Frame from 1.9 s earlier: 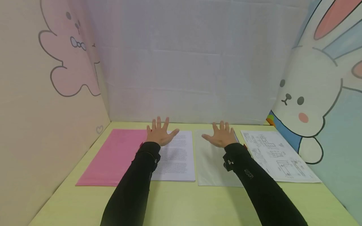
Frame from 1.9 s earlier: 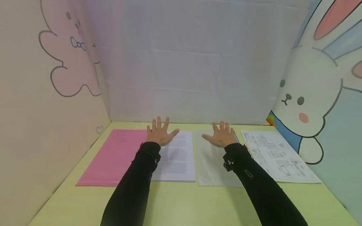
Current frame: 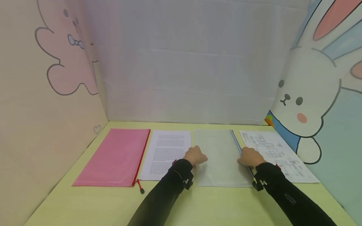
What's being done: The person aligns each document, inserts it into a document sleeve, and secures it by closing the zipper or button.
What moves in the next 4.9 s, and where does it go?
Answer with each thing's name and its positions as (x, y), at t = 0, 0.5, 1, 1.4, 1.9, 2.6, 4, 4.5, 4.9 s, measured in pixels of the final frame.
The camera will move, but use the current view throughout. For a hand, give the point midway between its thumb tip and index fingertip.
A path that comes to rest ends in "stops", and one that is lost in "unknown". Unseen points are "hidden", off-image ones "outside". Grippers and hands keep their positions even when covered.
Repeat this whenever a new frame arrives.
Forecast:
clear document sleeve with blue zipper: (219, 157) (220, 157) (219, 158) (213, 157) (198, 157) (189, 157) (185, 157) stops
left hand: (202, 157) (199, 155) (197, 156) (191, 150) (176, 149) (165, 152) (188, 172) stops
right hand: (241, 160) (242, 161) (242, 162) (235, 161) (220, 157) (207, 175) (195, 197) stops

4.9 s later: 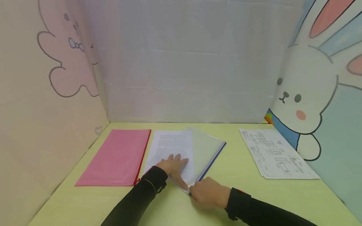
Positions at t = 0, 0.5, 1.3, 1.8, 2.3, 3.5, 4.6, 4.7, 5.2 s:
right hand: (194, 196) (196, 194) (199, 189) (199, 187) (200, 188) (202, 184) (204, 182) (204, 181) (206, 179)

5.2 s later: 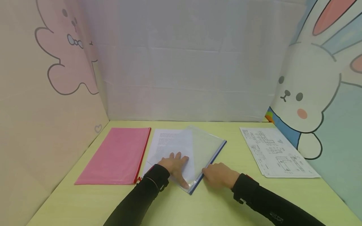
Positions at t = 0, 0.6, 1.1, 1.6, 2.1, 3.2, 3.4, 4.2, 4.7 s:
right hand: (206, 178) (207, 177) (207, 176) (208, 175) (208, 175) (211, 171) stops

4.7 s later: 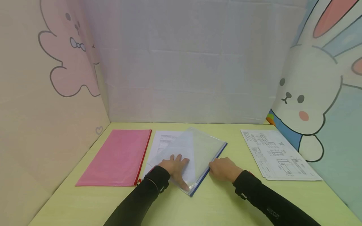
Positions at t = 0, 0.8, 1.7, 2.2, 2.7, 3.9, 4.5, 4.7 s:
right hand: (213, 171) (215, 167) (217, 165) (218, 165) (221, 161) (219, 173) (224, 171) (225, 171)

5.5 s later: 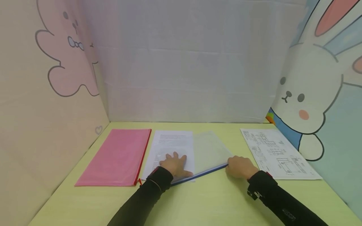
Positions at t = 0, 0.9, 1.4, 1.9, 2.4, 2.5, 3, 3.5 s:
left hand: (188, 166) (188, 166) (188, 166) (188, 167) (188, 167) (188, 168) (197, 177) unknown
right hand: (230, 169) (235, 167) (236, 166) (225, 164) (206, 171) (207, 170) (213, 160) unknown

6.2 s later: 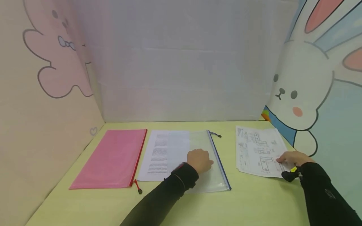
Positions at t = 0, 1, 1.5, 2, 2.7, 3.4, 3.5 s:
technical drawing sheets: hidden hidden (255, 142) (242, 133) (241, 151) (245, 157) (245, 155)

